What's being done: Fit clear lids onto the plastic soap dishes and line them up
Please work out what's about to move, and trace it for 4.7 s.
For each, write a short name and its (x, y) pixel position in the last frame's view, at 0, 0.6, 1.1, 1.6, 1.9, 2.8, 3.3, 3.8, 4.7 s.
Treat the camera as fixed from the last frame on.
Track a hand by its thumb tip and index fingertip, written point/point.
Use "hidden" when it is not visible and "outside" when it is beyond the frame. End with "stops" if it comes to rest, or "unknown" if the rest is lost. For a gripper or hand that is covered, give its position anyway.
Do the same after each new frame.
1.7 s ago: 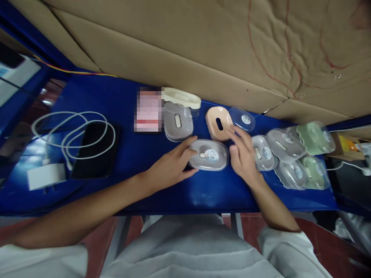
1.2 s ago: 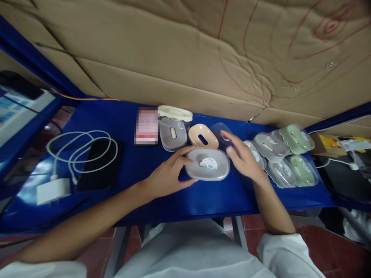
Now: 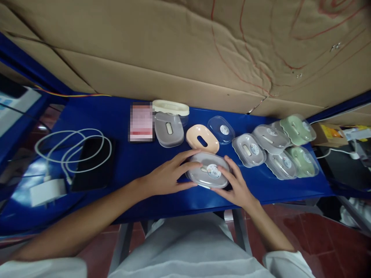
grey soap dish: (208, 171) (207, 179) (216, 172) (240, 118) (237, 120) stops
clear lid with sticker: (210, 170) (208, 178) (217, 170) (241, 116) (237, 118) stops
grey slotted soap dish: (169, 130) (169, 130) (169, 130) (169, 130) (169, 130) (193, 151) (214, 134) (195, 143) (185, 153)
cream soap dish base: hidden hidden hidden hidden hidden (195, 173) (197, 168) (183, 158) (186, 154)
peach slotted soap dish: (202, 140) (202, 140) (202, 140) (200, 150) (197, 162) (227, 150) stops
left hand: (194, 183)/(203, 166) (192, 190)/(207, 173) (195, 186)/(203, 165) (192, 171)/(200, 163) (191, 174)/(200, 172) (194, 176)/(197, 163) (183, 175)/(191, 174) (182, 168)/(182, 165) (182, 167)/(185, 163)
right hand: (214, 187)/(219, 168) (211, 197)/(214, 177) (222, 186)/(223, 164) (241, 128)/(244, 113) (237, 124)/(240, 114) (197, 177)/(193, 159) (231, 142)/(226, 136) (207, 163)/(199, 152) (200, 167)/(191, 158)

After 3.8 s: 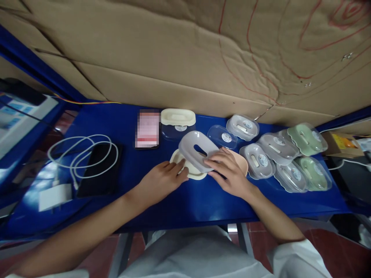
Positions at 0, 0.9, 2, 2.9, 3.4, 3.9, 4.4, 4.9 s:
grey slotted soap dish: (199, 151) (189, 161) (200, 184) (200, 165) (198, 162) stops
cream soap dish base: (187, 167) (190, 162) (199, 184) (200, 166) (198, 163) (195, 162) hidden hidden
clear lid with sticker: (223, 137) (223, 137) (217, 134) (213, 132) (217, 138) (196, 159) stops
left hand: (185, 177)/(185, 174) (185, 176)/(188, 171) (192, 201)/(194, 193) (186, 177)/(195, 169) (184, 173)/(191, 164) (187, 174)/(190, 148) (184, 173)/(189, 155) (184, 174)/(189, 157)
right hand: (210, 173)/(203, 162) (204, 176)/(195, 167) (224, 154)/(218, 140) (212, 161)/(218, 146) (217, 157)/(219, 140) (210, 175)/(199, 163) (205, 177)/(195, 170) (205, 178)/(194, 170)

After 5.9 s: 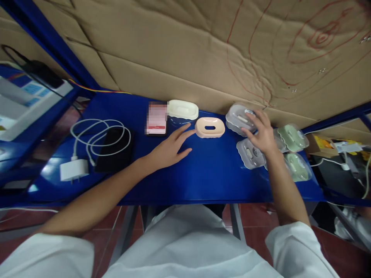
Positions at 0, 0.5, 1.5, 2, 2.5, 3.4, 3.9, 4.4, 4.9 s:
peach slotted soap dish: (210, 127) (210, 127) (217, 135) (205, 141) (212, 142) (207, 140) (206, 139) (201, 140) (200, 137)
cream soap dish base: (183, 110) (183, 110) (202, 146) (198, 152) hidden hidden hidden hidden hidden
clear lid with sticker: (181, 121) (181, 121) (181, 121) (181, 121) (194, 125) (207, 137) (206, 136) (202, 135) (201, 135)
left hand: (190, 148)/(196, 131) (191, 135)/(192, 121) (198, 154)/(207, 150) (195, 150)/(198, 145) (191, 136)/(195, 130) (198, 149)/(204, 135) (196, 146)/(202, 138) (196, 149)/(198, 136) (191, 148)/(197, 138)
right hand: (241, 131)/(244, 115) (229, 131)/(227, 118) (214, 147)/(210, 138) (205, 155)/(196, 149) (212, 155)/(205, 151) (209, 153)/(214, 128) (209, 149)/(211, 128) (208, 150)/(211, 130) (209, 152)/(209, 134)

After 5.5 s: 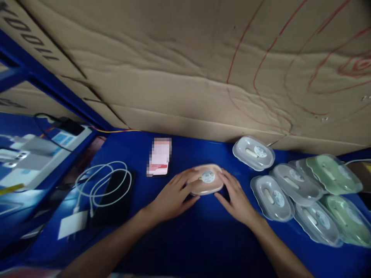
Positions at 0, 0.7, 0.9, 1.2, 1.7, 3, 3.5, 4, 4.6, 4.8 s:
peach slotted soap dish: (205, 180) (205, 179) (205, 185) (205, 183) (203, 187) (211, 194) (201, 186) (199, 179) (197, 173) (200, 170)
cream soap dish base: hidden hidden hidden hidden hidden (211, 226) (204, 216) (202, 207) (200, 202) (201, 197)
clear lid with sticker: (206, 178) (206, 177) (206, 181) (206, 178) (200, 167) (197, 153) stops
grey scalloped soap dish: (272, 198) (272, 198) (272, 198) (272, 198) (272, 198) (272, 198) (267, 194) (237, 201) (227, 220) (230, 235)
clear lid with sticker: (274, 198) (274, 198) (274, 198) (274, 198) (274, 198) (274, 198) (269, 191) (238, 197) (233, 214) (237, 216)
left hand: (197, 193)/(204, 178) (196, 195)/(204, 182) (198, 195)/(205, 182) (196, 194)/(205, 182) (192, 179)/(195, 168) (206, 207)/(208, 194) (191, 195)/(200, 186) (195, 207)/(204, 193) (199, 203)/(206, 182) (199, 204)/(207, 187)
right hand: (217, 191)/(218, 170) (216, 193)/(217, 172) (215, 192)/(216, 170) (215, 192)/(216, 170) (215, 195)/(217, 173) (210, 207)/(208, 197) (257, 188)/(264, 172) (236, 203)/(229, 184) (220, 221)/(213, 207) (226, 181)/(222, 173)

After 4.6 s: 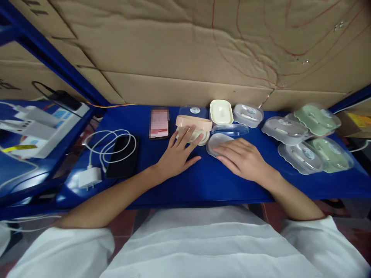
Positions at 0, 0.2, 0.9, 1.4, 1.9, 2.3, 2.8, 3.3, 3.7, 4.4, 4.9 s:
grey slotted soap dish: (222, 124) (221, 120) (218, 112) (226, 120) (219, 159) (195, 133) (219, 152) (230, 118) (247, 138) stops
cream soap dish base: (221, 112) (221, 112) (216, 103) (219, 123) (225, 160) (227, 129) (215, 121) stops
clear lid with sticker: (230, 130) (227, 126) (216, 115) (221, 125) (198, 159) (180, 134) (198, 155) (201, 152) stops
peach slotted soap dish: (194, 125) (197, 124) (193, 127) (187, 129) stops
cream soap dish base: (199, 137) (199, 136) (196, 140) (185, 141) stops
grey scalloped soap dish: (223, 146) (228, 158) stops
clear lid with sticker: (228, 144) (232, 142) (247, 137) stops
grey scalloped soap dish: (284, 130) (284, 130) (284, 130) (284, 130) (284, 130) (284, 130) (284, 130) (284, 130) (276, 128) (268, 127) (271, 129)
left hand: (200, 155)/(203, 135) (199, 158)/(205, 141) (197, 158)/(202, 145) (196, 157)/(204, 142) (200, 179)/(192, 134) (193, 157)/(191, 130) (205, 179)/(192, 134) (199, 166)/(202, 141) (200, 168)/(209, 151) stops
right hand: (218, 157)/(212, 152) (220, 124)/(217, 123) (219, 112)/(216, 108) (237, 124)/(235, 121) (208, 190)/(212, 143) (240, 124)/(239, 117) (212, 176)/(213, 168) (231, 126)/(232, 134) (264, 128)/(272, 119) (256, 125)/(255, 113) (263, 130)/(267, 126)

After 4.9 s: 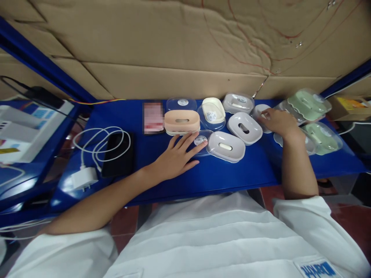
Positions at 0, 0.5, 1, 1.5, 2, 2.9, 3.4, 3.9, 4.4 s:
clear lid with sticker: (239, 101) (239, 101) (239, 101) (238, 100) (250, 103) stops
grey scalloped soap dish: (265, 117) (266, 113) (266, 90) (216, 118) stops
cream soap dish base: hidden hidden (258, 115) (258, 115) (264, 118) (272, 118) stops
left hand: (197, 160)/(205, 143) (197, 160)/(205, 143) (197, 160)/(205, 143) (195, 149)/(196, 130) (197, 155)/(200, 142) (197, 156)/(202, 143) (197, 157)/(202, 143) (198, 157)/(202, 143) (196, 152)/(199, 141)
right hand: (258, 118)/(261, 115) (257, 117)/(262, 111) (265, 100)/(265, 96) (244, 106)/(243, 98) (259, 100)/(258, 96) (246, 119)/(240, 116) (243, 113)/(240, 112) (242, 110)/(239, 110) (315, 88)/(307, 83)

